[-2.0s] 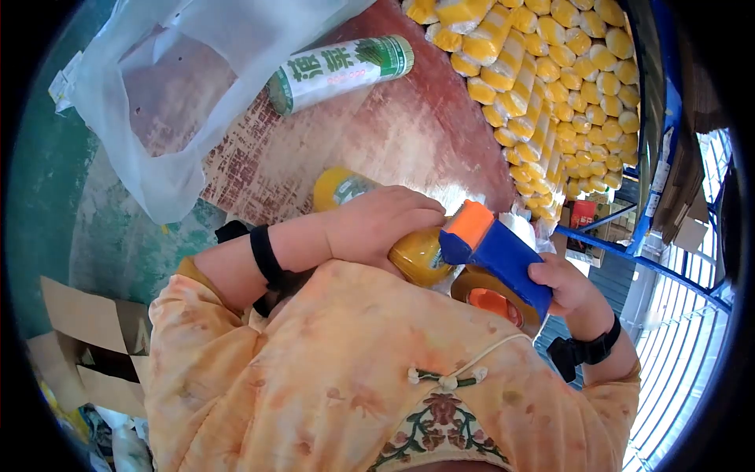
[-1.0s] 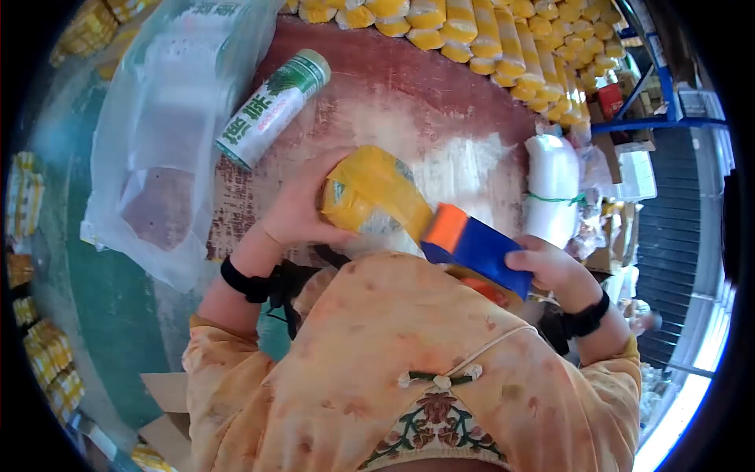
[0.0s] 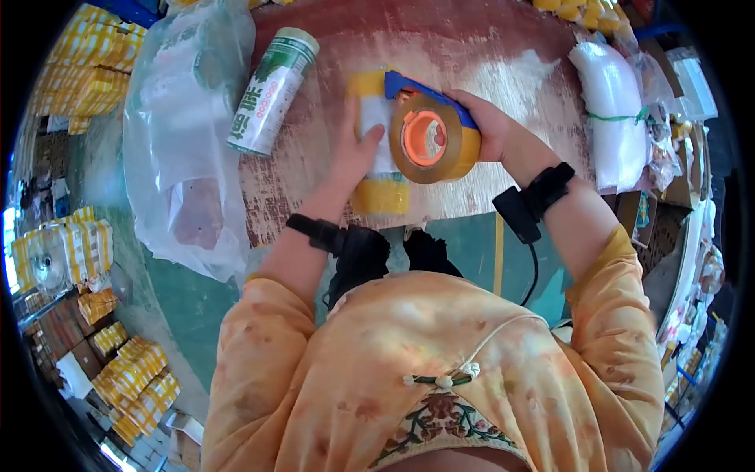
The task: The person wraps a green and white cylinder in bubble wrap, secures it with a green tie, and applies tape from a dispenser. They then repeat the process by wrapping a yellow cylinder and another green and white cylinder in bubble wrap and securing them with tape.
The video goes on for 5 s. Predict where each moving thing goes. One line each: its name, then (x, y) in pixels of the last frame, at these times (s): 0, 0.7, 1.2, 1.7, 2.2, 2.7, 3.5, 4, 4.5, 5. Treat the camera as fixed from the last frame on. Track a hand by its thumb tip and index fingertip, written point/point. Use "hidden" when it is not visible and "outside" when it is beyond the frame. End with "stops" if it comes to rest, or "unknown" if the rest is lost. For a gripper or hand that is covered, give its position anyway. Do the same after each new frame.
yellow tape-wrapped cylinder: (377, 142) (408, 160) (408, 167) (428, 187) (402, 202) (396, 211) (394, 197) (398, 186) (398, 198) (391, 210)
blue and orange tape dispenser: (431, 130) (442, 237) (381, 309) (388, 298) (403, 304) (379, 297) (406, 306) (416, 292) (360, 311) (367, 294)
left hand: (382, 129)/(354, 96) (421, 156)/(417, 116) (423, 154)/(421, 118) (389, 208)/(443, 208) (380, 227)/(435, 202) (369, 230)/(419, 223) (403, 203)/(425, 168) (387, 197)/(430, 163) (384, 205)/(428, 174) (383, 213)/(422, 184)
right hand: (445, 92)/(426, 107) (475, 214)/(445, 214) (387, 292)/(366, 296) (401, 284)/(377, 279) (419, 291)/(398, 284) (375, 299)/(362, 294) (427, 283)/(407, 284) (443, 283)/(423, 277) (380, 293)/(360, 285) (385, 265)/(358, 263)

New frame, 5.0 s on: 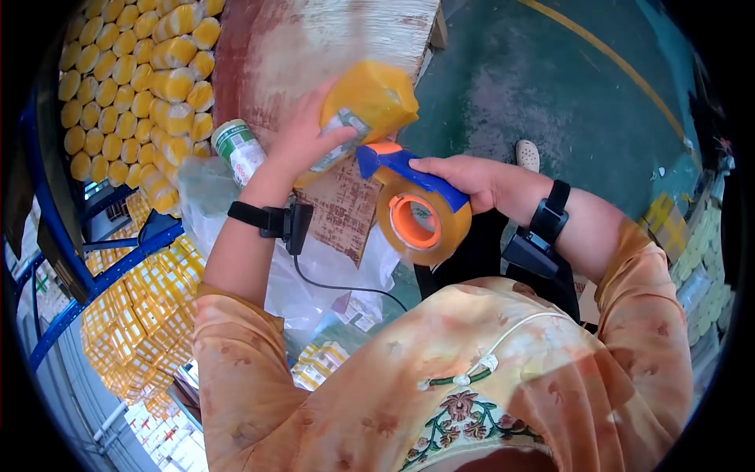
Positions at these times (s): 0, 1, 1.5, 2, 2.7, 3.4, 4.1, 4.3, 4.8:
yellow tape-wrapped cylinder: (352, 122) (351, 121) (353, 120) (356, 121) (346, 107) (327, 93) (305, 111) (312, 102) (296, 102)
blue and orange tape dispenser: (419, 206) (411, 228) (401, 218) (391, 267) (476, 17) outside stops
left hand: (351, 131)/(337, 78) (349, 130)/(336, 78) (352, 130)/(340, 77) (354, 125)/(344, 77) (348, 138)/(323, 75) (274, 108)/(262, 99) (246, 159)/(261, 135) (257, 132)/(269, 119) (272, 176)/(242, 173)
right hand: (408, 162)/(400, 187) (415, 198)/(401, 215) (389, 188)/(386, 206) (377, 254)/(395, 249) (488, 65)/(512, 31) (353, 11)/outside (314, 96)/(257, 86) (363, 83)/(298, 62) (323, 98)/(281, 70)

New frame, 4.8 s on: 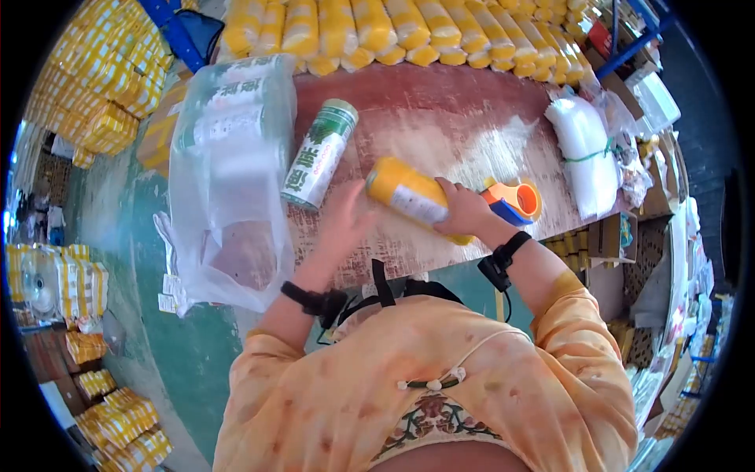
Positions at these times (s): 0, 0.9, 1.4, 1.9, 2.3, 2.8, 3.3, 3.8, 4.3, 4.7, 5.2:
yellow tape-wrapped cylinder: (419, 201) (331, 100) stops
green and white cylinder: (320, 155) (314, 199) (314, 197) (335, 192) (329, 199) (329, 199) (329, 199) (329, 199) (329, 199) (327, 200) (337, 199)
bubble wrap bundle with green tie: (584, 156) (584, 156) (584, 156) (585, 157) (598, 174) (584, 162) (584, 153) (578, 145) stops
clear bubble wrap bag: hidden hidden hidden hidden hidden hidden hidden (661, 185) (501, 242) (386, 350) (347, 363)
left hand: (366, 210)/(356, 178) (333, 235)/(291, 210) (336, 223)/(305, 204) (394, 234)/(366, 215) (565, 184)/(565, 167) (591, 216)/(594, 207) (587, 196)/(594, 185) (595, 187)/(592, 170) (516, 284)/(503, 263) (382, 375)/(376, 371) (337, 392)/(334, 387)
right hand: (437, 228)/(440, 182) (423, 157)/(419, 145) (572, 192)/(575, 186) (601, 183)/(601, 179) (626, 169)/(623, 167) (597, 201)/(601, 188) (617, 172)/(613, 172) (644, 201)/(644, 192) (518, 269)/(510, 274) (332, 212)/(330, 184) (335, 229)/(335, 206)

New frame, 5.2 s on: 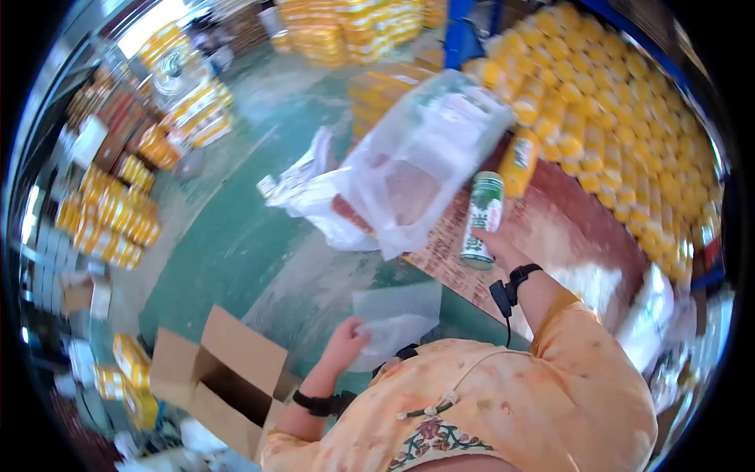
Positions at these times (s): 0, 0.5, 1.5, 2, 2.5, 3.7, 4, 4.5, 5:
green and white cylinder: (483, 219) (573, 295) (566, 308) (565, 289) (566, 294) (569, 315) (575, 305) (610, 298) (598, 298)
clear bubble wrap bag: (396, 321) (556, 282) (596, 231) (563, 201) (578, 205) (600, 220) (572, 239) (592, 273) (559, 261)
left hand: (365, 333)/(366, 329) (534, 250)/(539, 242) (563, 216)/(559, 214) (539, 201)/(543, 189) (551, 218)/(551, 215) (588, 240)/(587, 234) (564, 230)/(561, 224) (594, 250)/(592, 253) (564, 237)/(559, 235)
right hand: (476, 229)/(483, 219) (591, 323)/(576, 308) (601, 332)/(576, 306) (600, 322)/(573, 290) (608, 338)/(575, 294) (603, 344)/(587, 310) (612, 340)/(589, 305) (628, 338)/(608, 302) (631, 334)/(606, 300)

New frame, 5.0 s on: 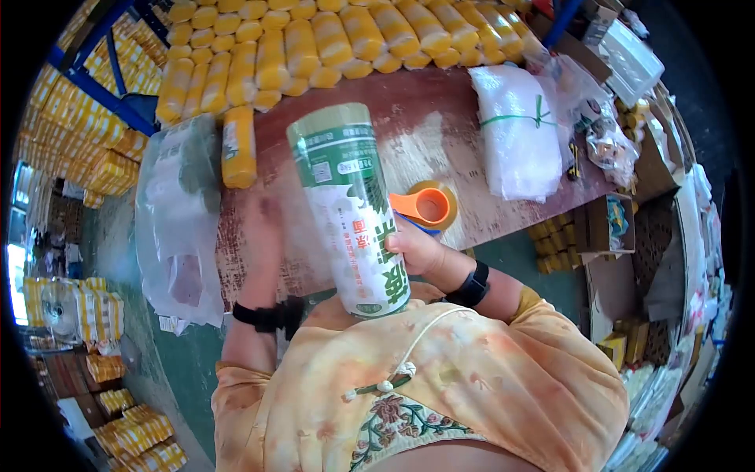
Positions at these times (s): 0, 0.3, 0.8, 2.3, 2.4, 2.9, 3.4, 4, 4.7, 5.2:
green and white cylinder: (352, 212) (365, 215) (370, 199) (311, 253) (310, 263) (322, 264) (337, 257) (291, 241) (291, 222) (236, 218)
clear bubble wrap bag: (289, 218) (281, 151) (290, 159) (341, 153) (340, 156) (303, 162) (279, 184) (288, 188) (279, 202) (236, 215)
left hand: (266, 200)/(265, 199) (245, 209)/(242, 203) (264, 162)/(260, 160) (313, 174)/(310, 172) (308, 173)/(305, 171) (294, 191)/(291, 190) (304, 254)/(301, 250) (266, 210)/(298, 207) (277, 224)/(302, 217) (222, 204)/(212, 175)
right hand: (394, 240)/(343, 220) (416, 251)/(360, 229) (418, 240)/(366, 203) (336, 282)/(317, 255) (329, 288)/(315, 261) (318, 292)/(334, 251) (335, 276)/(355, 241) (304, 259)/(303, 255) (295, 201)/(312, 203) (243, 198)/(255, 185)

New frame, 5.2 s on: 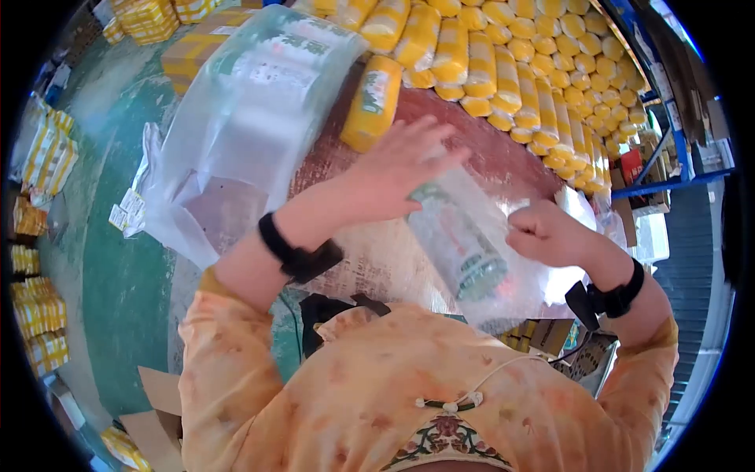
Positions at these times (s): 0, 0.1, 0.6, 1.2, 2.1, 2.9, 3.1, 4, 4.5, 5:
blue and orange tape dispenser: (501, 276) (501, 276) (501, 276) (501, 276) (500, 272) (453, 278) (448, 285) (457, 251) (448, 272) (468, 284)
green and white cylinder: (454, 236) (441, 258) (433, 262) (406, 255) (424, 235) (412, 233) (410, 231) (401, 227) (412, 198) (409, 222)
clear bubble wrap bag: (458, 234) (450, 256) (432, 254) (407, 250) (424, 235) (410, 232) (411, 229) (401, 227) (415, 200) (412, 223)
left hand: (420, 195)/(447, 162) (417, 212)/(440, 193) (395, 242)/(396, 240) (370, 221)/(373, 215) (414, 251)/(443, 245) (413, 251)/(438, 245) (409, 248)/(437, 230) (403, 247)/(429, 209) (405, 209)/(439, 189) (415, 232)/(419, 199)
right hand: (509, 241)/(528, 240) (506, 262)/(524, 256) (478, 260)/(482, 239) (447, 251)/(443, 242) (483, 290)/(496, 276) (461, 282)/(454, 286) (450, 291)/(443, 297) (468, 252)/(457, 265) (457, 266)/(445, 275) (481, 274)/(469, 286)

